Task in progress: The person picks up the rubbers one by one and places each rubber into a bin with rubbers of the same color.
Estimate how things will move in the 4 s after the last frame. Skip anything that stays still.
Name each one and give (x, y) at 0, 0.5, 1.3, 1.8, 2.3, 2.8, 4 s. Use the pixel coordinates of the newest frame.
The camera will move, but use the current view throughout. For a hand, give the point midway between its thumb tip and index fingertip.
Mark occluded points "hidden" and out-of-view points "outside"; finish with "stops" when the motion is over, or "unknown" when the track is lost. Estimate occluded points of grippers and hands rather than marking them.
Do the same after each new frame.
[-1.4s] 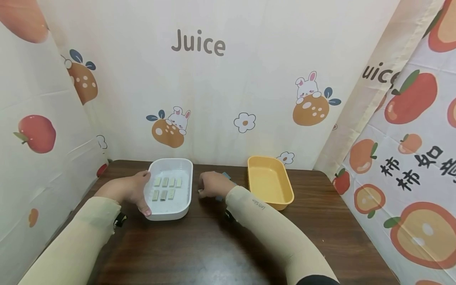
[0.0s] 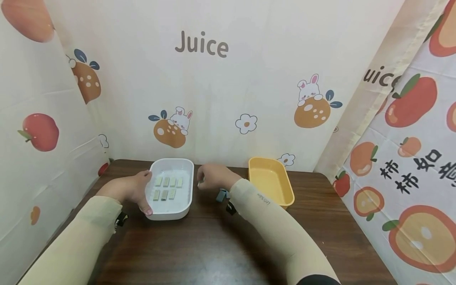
pale green rubber: (192, 188) (185, 184) hidden hidden hidden (180, 195) (180, 195)
left hand: (149, 192) (149, 193) (149, 193) (149, 193) (149, 193) (150, 194) (224, 189)
right hand: (198, 185) (185, 184) (178, 193) (179, 193) (176, 188) (210, 182) (280, 193)

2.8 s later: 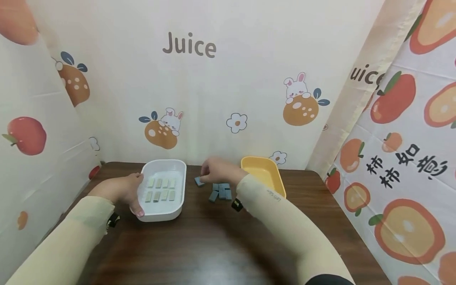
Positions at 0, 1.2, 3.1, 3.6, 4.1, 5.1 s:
blue rubber: (219, 176) (219, 176) hidden hidden (245, 168) (265, 187)
left hand: (141, 195) (215, 189) (220, 179) (223, 174) (242, 173) (258, 192)
right hand: (201, 182) (271, 192) unknown

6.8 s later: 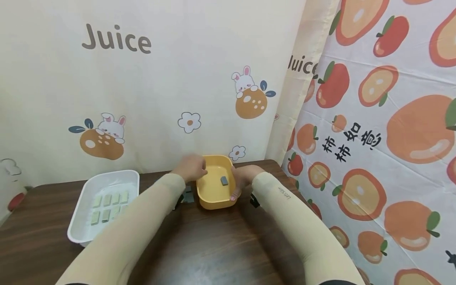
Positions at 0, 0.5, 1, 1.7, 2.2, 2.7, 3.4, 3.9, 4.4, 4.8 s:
blue rubber: (169, 182) (169, 182) hidden hidden (209, 168) (221, 179) (226, 183) stops
left hand: (204, 174) (181, 177) (173, 187) (179, 178) (208, 174) (220, 187) (224, 188) (222, 180) (189, 173) (174, 184)

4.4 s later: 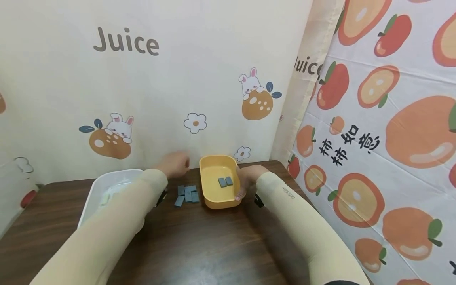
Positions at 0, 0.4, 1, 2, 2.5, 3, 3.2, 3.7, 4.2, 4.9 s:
blue rubber: (163, 188) (163, 188) hidden hidden (207, 169) (217, 181) (218, 183) hidden hidden (218, 186)
left hand: (186, 171) (170, 181) (163, 189) (175, 173) (203, 174) (215, 185) (215, 187) (218, 188) (216, 186) (192, 172)

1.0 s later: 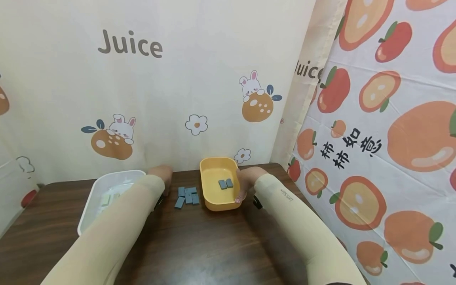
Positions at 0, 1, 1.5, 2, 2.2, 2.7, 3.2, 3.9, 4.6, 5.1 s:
blue rubber: hidden hidden (209, 171) (219, 184) (220, 185) hidden hidden (221, 189) stops
left hand: (164, 191) (176, 175) (205, 176) (216, 188) (216, 189) (220, 191) (217, 189) (193, 175) (183, 197) (181, 198)

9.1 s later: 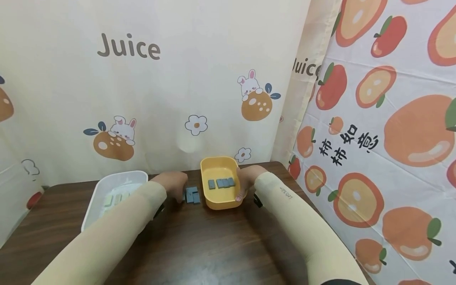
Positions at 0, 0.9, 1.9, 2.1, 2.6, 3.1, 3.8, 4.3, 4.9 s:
blue rubber: (198, 197) (228, 188) (235, 190) stops
blue rubber: (192, 189) (192, 189) (192, 189) (192, 189) (192, 189) (192, 189) (191, 189) (191, 189) (205, 166)
left hand: (180, 196) (223, 194) (232, 194) (233, 195) (217, 181) (190, 183) (194, 193) (189, 187) (206, 172)

